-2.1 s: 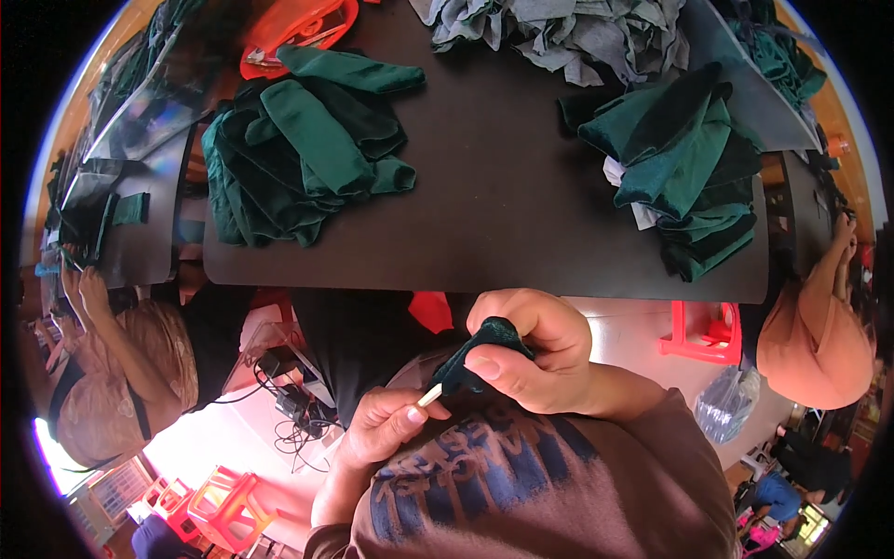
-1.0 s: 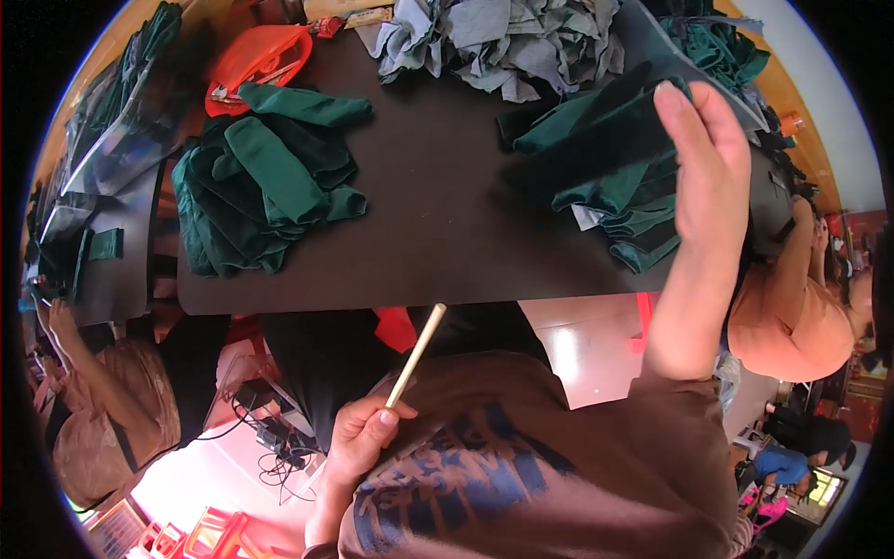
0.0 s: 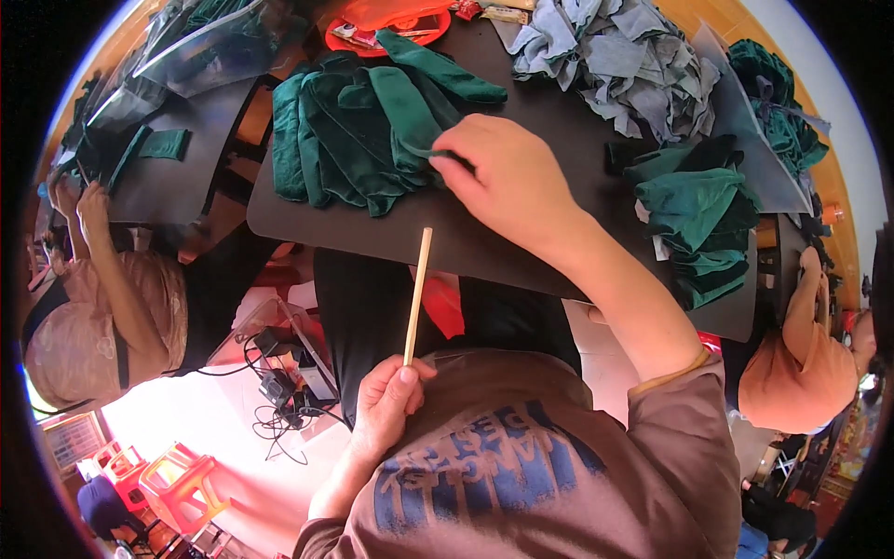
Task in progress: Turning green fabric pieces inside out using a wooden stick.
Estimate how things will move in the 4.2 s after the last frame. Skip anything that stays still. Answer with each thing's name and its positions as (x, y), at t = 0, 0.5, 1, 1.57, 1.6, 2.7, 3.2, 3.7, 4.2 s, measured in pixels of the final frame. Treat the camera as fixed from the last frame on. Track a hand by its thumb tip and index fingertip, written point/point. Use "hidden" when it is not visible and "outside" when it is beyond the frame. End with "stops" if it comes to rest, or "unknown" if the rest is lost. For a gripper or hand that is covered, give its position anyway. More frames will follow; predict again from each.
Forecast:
wooden stick: (418, 296) (410, 216) (531, 277) (475, 259) (430, 239) (445, 234) (433, 239) (444, 240) (431, 238)
green velvet fabric piece: (408, 117) (435, 298) (460, 333) (487, 332) (487, 330) (477, 321) (471, 328) stops
left hand: (407, 371)/(430, 374) (409, 334)/(439, 323) (476, 390)/(469, 374) (454, 384)/(457, 367) (448, 381)/(453, 361) (471, 345)/(463, 351) (461, 343)/(457, 349) (465, 347)/(459, 352) (449, 335)/(455, 340)
right hand: (442, 170)/(453, 157) (463, 364)/(475, 343) (514, 331)/(486, 295) (514, 323)/(502, 288) (516, 325)/(506, 290) (492, 363)/(500, 334) (493, 359)/(496, 341) (493, 361)/(499, 342) (492, 349)/(490, 304)

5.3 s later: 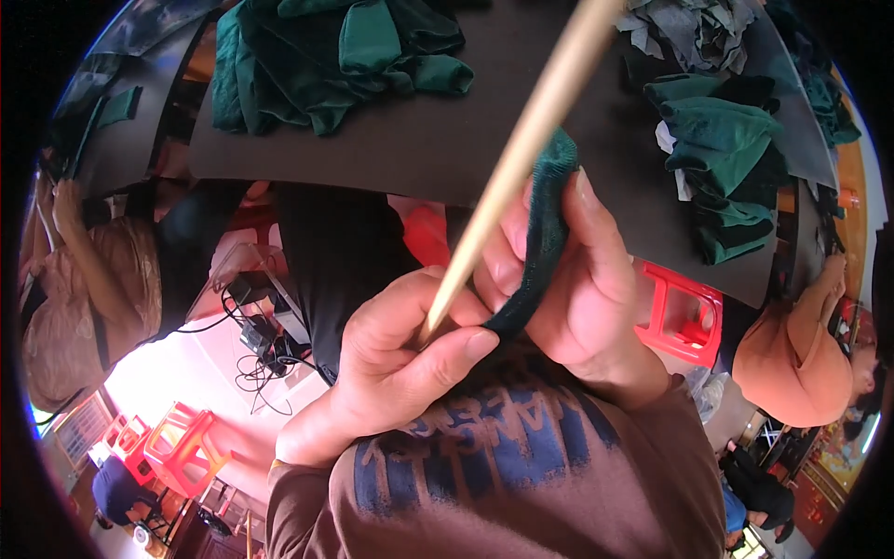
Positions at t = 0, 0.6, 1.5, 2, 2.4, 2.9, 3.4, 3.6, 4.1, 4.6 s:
wooden stick: (514, 168) (413, 124) (391, 138) (379, 100) (388, 102) (401, 136) (442, 165) (431, 173) (411, 167) (366, 151)
green velvet fabric piece: (543, 245) (527, 223) (542, 213) (481, 213) (491, 245) (487, 240) (475, 264) (457, 259) (457, 266) (446, 252)
left hand: (487, 343)/(476, 320) (437, 306)/(435, 297) (410, 295)/(424, 289) (447, 287)/(436, 263) (443, 280)/(435, 257) (465, 322)/(446, 283) (442, 311)/(439, 307) (435, 309)/(430, 307) (415, 311)/(434, 267) (401, 289)/(417, 250)
right hand: (585, 172)/(535, 216) (509, 264)/(501, 230) (482, 280)/(497, 267) (484, 285)/(466, 258) (494, 306)/(501, 294) (508, 307)/(489, 288) (478, 321)/(478, 300) (462, 321)/(470, 302) (447, 327)/(456, 281) (482, 308)/(489, 292)

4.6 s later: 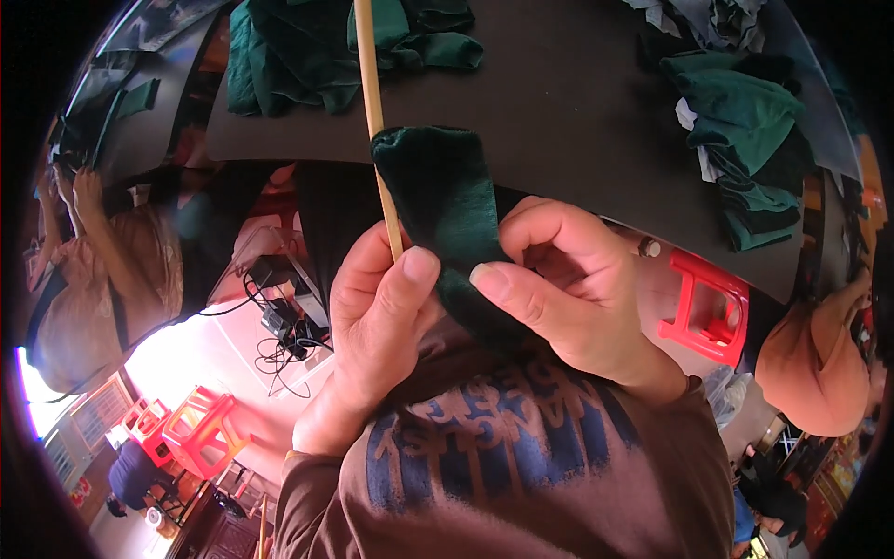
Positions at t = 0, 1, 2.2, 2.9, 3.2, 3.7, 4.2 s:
wooden stick: (374, 123) (203, 217) (378, 162) (332, 151) (332, 150) (302, 148) (348, 161)
green velvet fabric piece: (455, 224) (480, 228) (469, 278) (434, 266) (421, 231) (427, 226) (466, 227)
left hand: (409, 261)/(428, 224) (392, 289)/(393, 256) (452, 310)/(428, 261) (428, 305)/(404, 243) (431, 269)/(412, 203) (401, 267)/(384, 219) (447, 313)/(428, 269)
right hand: (490, 282)/(499, 266) (478, 293)/(505, 282) (489, 297)/(483, 276) (469, 287)/(452, 235) (466, 273)/(468, 218) (446, 292)/(479, 292) (461, 294)/(481, 295)

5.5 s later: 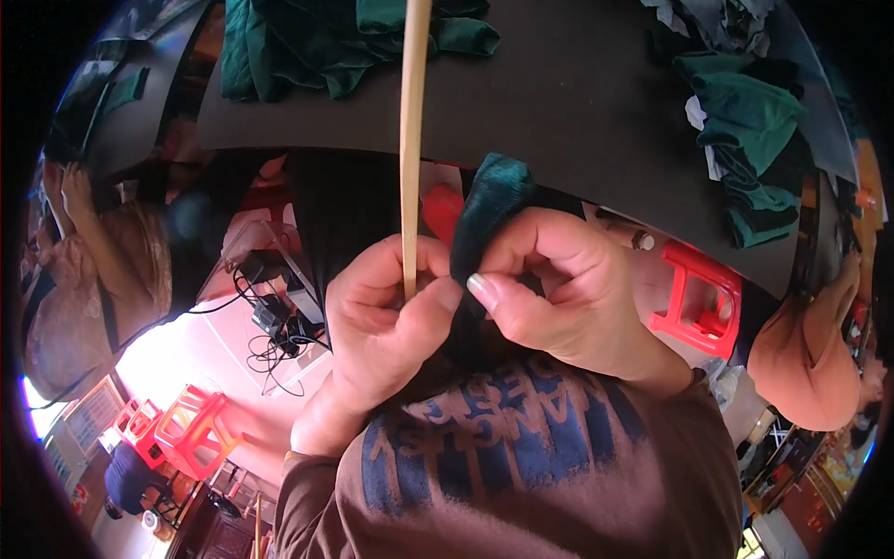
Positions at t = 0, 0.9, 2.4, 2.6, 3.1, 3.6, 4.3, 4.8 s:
wooden stick: (411, 147) (418, 149) (353, 156) (334, 151) (348, 155) (493, 129) (524, 193) (466, 265)
green velvet fabric piece: (478, 238) (493, 217) (445, 226) (447, 232) (456, 266) (448, 268) (469, 229) (507, 142)
left hand: (450, 284)/(447, 267) (469, 288)/(456, 255) (416, 249)/(400, 221) (401, 247)/(386, 219) (425, 304)/(401, 257) (457, 312)/(428, 279) (422, 326)/(429, 305) (396, 352)/(410, 349)
right hand: (486, 294)/(486, 280) (494, 282)/(510, 268) (510, 253)/(487, 237) (474, 286)/(454, 246) (481, 291)/(470, 252) (482, 303)/(492, 289) (492, 253)/(505, 245) (531, 182)/(548, 171)

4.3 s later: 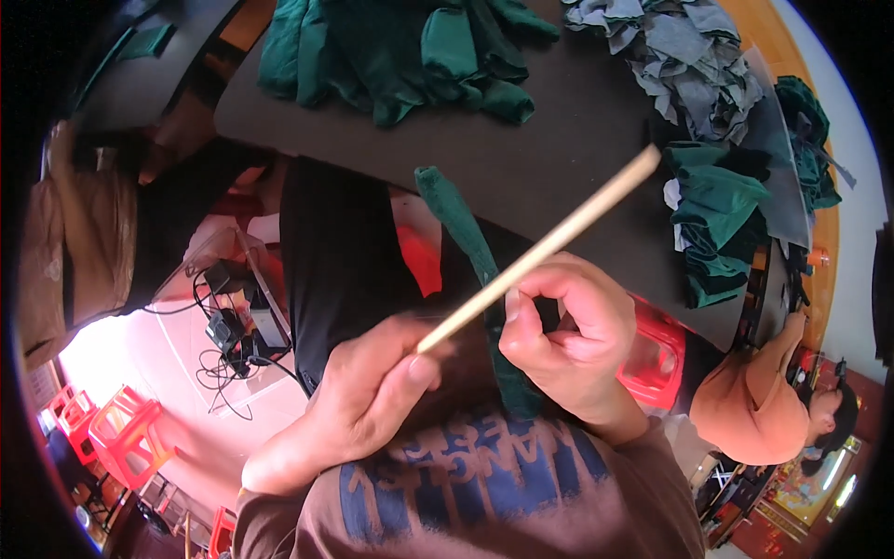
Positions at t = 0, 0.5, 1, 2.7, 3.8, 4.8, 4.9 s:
wooden stick: (538, 254) (464, 310) (455, 309) (448, 358) hidden (447, 359) (444, 357)
green velvet fabric piece: (492, 279) (539, 211) (526, 202) (589, 278) (545, 276) (552, 316) (550, 312)
left hand: (434, 362)/(437, 343) (394, 385)/(402, 384) (412, 370)/(427, 382) (425, 387)/(441, 395) unknown
right hand: (508, 303)/(524, 297) (551, 247)/(571, 242) (523, 257)/(534, 260) (609, 310)/(547, 244) (533, 316)/(488, 262) (577, 305)/(544, 298) (576, 304)/(541, 294)

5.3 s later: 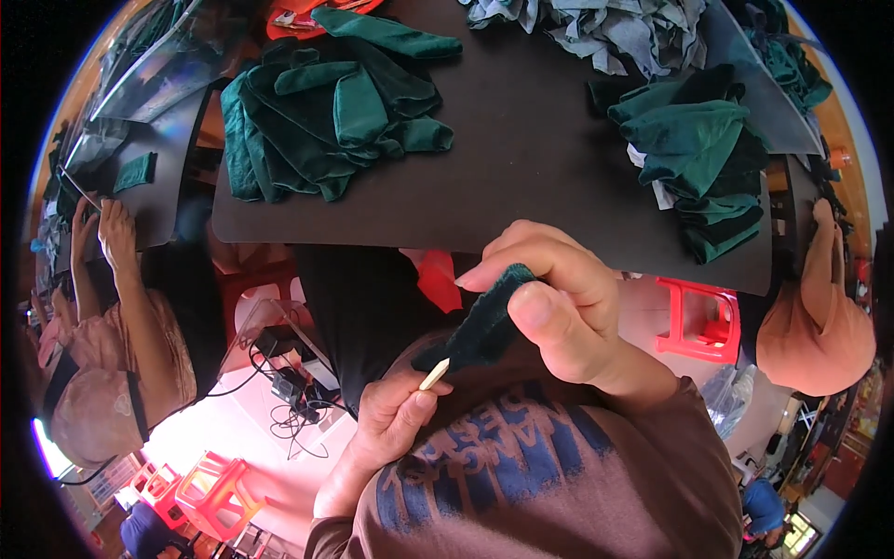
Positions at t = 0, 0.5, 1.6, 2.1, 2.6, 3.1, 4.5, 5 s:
wooden stick: (436, 373) (433, 379) (470, 403) (434, 370) (437, 376) (445, 369) (444, 376) (455, 382)
green velvet fabric piece: (485, 323) (486, 345) (531, 380) (503, 332) (486, 318) (506, 297) (493, 323) (501, 322)
left hand: (427, 395)/(441, 391) (430, 397)/(446, 393) (418, 401)/(418, 379) (422, 390)/(416, 380) (430, 396)/(441, 393) (434, 395)/(445, 394) (439, 394)/(449, 392) (442, 396)/(466, 405)
right hand: (519, 304)/(476, 283) (488, 332)/(478, 313) (399, 349)/(437, 330) (464, 300)/(427, 297) (521, 335)/(464, 304) (546, 307)/(495, 298) (529, 298)/(502, 301) (499, 314)/(490, 324)

